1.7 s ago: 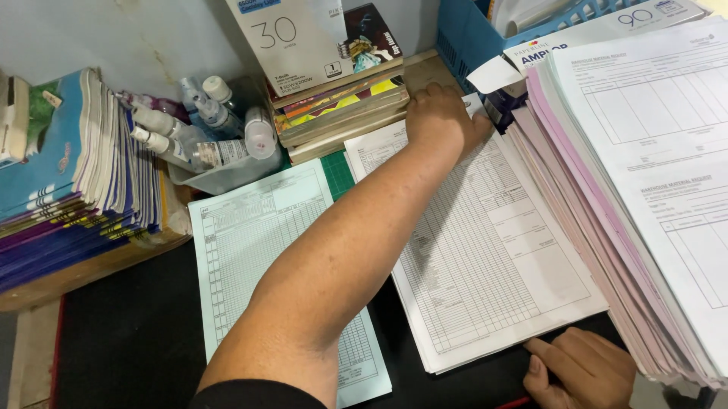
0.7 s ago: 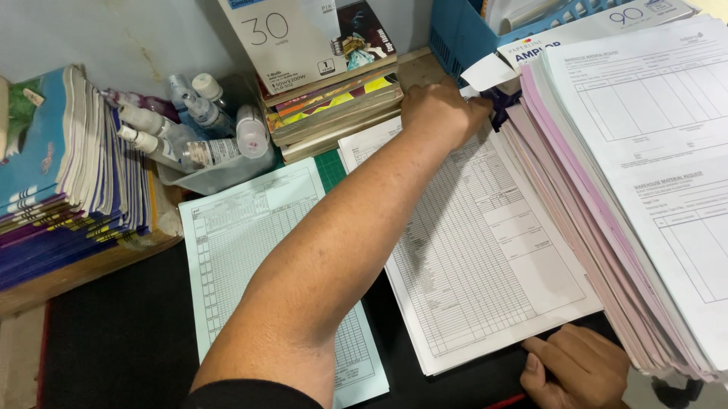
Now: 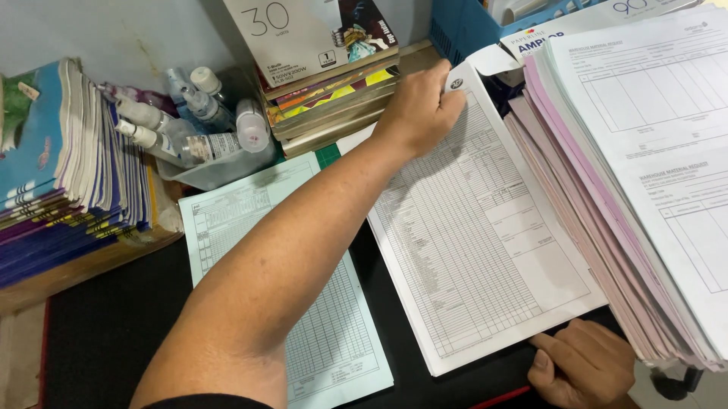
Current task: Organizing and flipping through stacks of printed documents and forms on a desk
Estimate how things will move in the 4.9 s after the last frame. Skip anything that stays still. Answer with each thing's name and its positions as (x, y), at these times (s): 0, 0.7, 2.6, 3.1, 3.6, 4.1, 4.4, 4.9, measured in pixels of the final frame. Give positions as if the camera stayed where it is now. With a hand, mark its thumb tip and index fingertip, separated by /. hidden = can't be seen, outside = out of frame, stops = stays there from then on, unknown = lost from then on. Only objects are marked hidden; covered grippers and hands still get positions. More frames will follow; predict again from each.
thick stack of white forms: (478, 233) (471, 227) (483, 244) (527, 195) (414, 193) (278, 251) (293, 273) (307, 289)
left hand: (456, 92)/(447, 104) (439, 82)/(438, 93) (339, 78)/(367, 60) (321, 68)/(318, 51) (200, 262)/(192, 194) outside/(63, 408) (138, 407)/(93, 386) (142, 390)/(115, 391)
right hand: (544, 346)/(529, 339) (561, 334)/(562, 335) unknown

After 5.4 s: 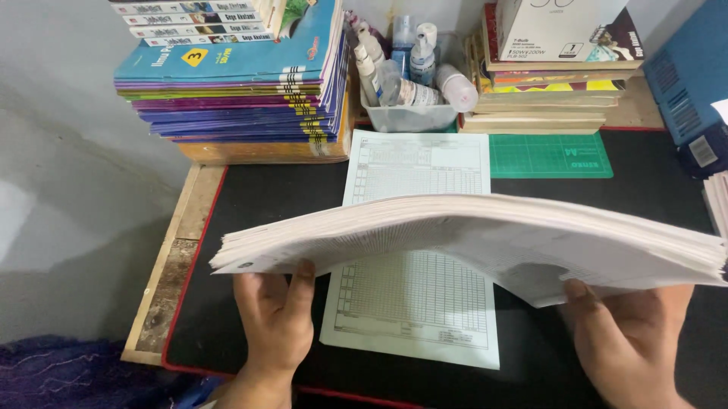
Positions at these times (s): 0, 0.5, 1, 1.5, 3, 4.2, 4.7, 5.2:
thick stack of white forms: (466, 233) (478, 240) (420, 208) (449, 281) (494, 283) (663, 258) (643, 256) (631, 254)
left hand: (307, 265)/(277, 230) (316, 263)/(288, 231) (310, 254)/(300, 239) (294, 242)/(301, 198) (409, 171)/(427, 153) (373, 213)/(358, 225) (370, 212)/(351, 228) (368, 212)/(352, 227)
right hand: (576, 286)/(637, 239) (562, 284)/(618, 236) (565, 276)/(578, 243) (641, 348)/(608, 291) (631, 345)/(629, 295) (703, 360)/(698, 306) (674, 347)/(679, 296) (670, 339)/(668, 290)

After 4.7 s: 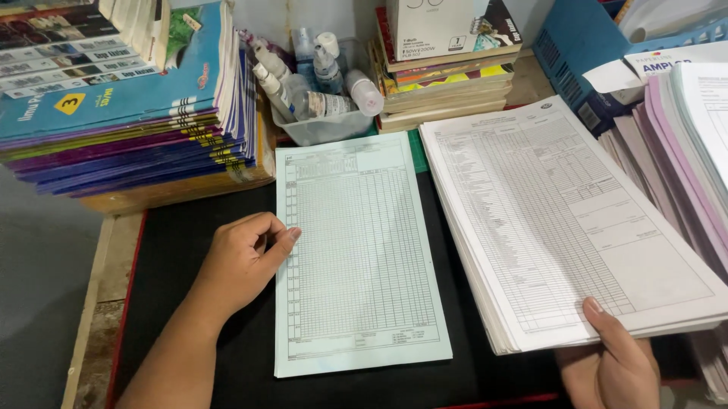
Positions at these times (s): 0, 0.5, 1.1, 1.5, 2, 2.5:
thick stack of white forms: (557, 222) (547, 222) (550, 223) (536, 222) (536, 222) (527, 218)
left hand: (297, 233)/(282, 253) (296, 233)/(283, 251) (288, 232)/(291, 211) (285, 232)/(284, 202) (290, 237)/(291, 214) (293, 239)/(299, 217)
right hand: (589, 302)/(588, 253) (585, 297)/(579, 250) (616, 301)/(600, 255) (642, 394)/(591, 355) (613, 283)/(609, 240) (585, 227)/(606, 192)

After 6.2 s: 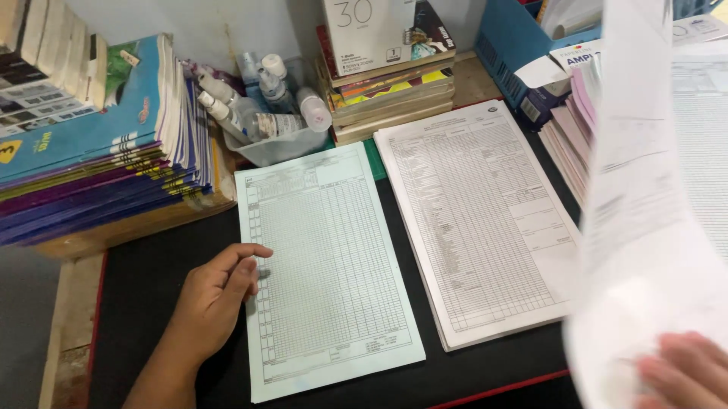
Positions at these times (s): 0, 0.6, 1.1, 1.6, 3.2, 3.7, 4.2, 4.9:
white material request form: (643, 227) (486, 212) (490, 215) stops
pale green grid sheet: (703, 148) (703, 148) (703, 148) (703, 148) hidden hidden hidden (304, 271)
left hand: (249, 259)/(271, 258) (254, 265)/(271, 260) (252, 265)/(269, 259) (253, 265)/(269, 259) (262, 262)/(273, 256) (263, 264)/(274, 258) (273, 272)/(280, 262) (258, 274)/(251, 237)
right hand: (602, 392)/(596, 384) (519, 384)/(492, 317) (497, 333)/(476, 314) (490, 350)/(469, 321) unknown

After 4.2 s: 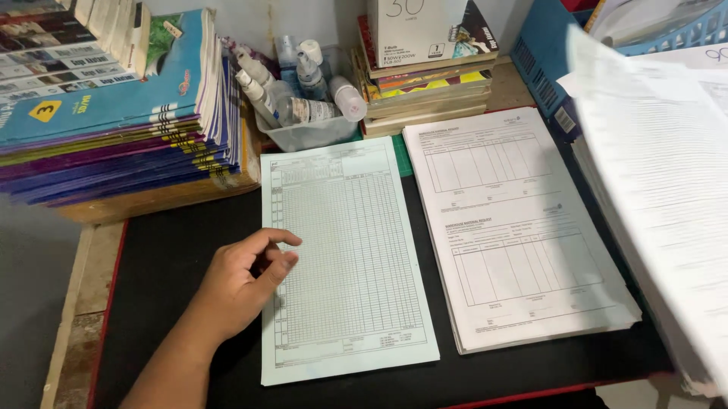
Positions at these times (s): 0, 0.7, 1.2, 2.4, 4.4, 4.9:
pale green grid sheet: hidden hidden hidden hidden (685, 198) (413, 245)
left hand: (293, 257)/(299, 249) (276, 258)/(272, 221) (267, 250)/(254, 221) (275, 253)/(267, 222) (275, 241)/(264, 220) (337, 276)/(337, 248)

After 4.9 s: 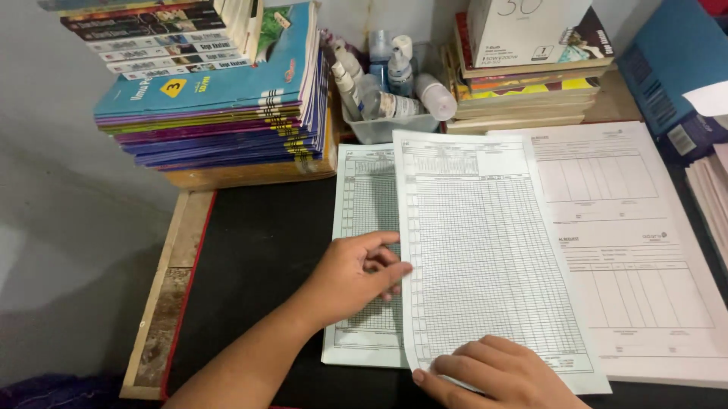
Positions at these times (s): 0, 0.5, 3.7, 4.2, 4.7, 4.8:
pale green grid sheet: (487, 252) (406, 254) (411, 247) stops
white form with triangle logos: hidden hidden hidden hidden (696, 257) (691, 238)
left hand: (407, 271)/(407, 243) (336, 250)/(336, 214) (342, 238)/(336, 227) (345, 240)/(338, 228) stops
right hand: (433, 389)/(419, 372) (444, 393)/(435, 368) unknown

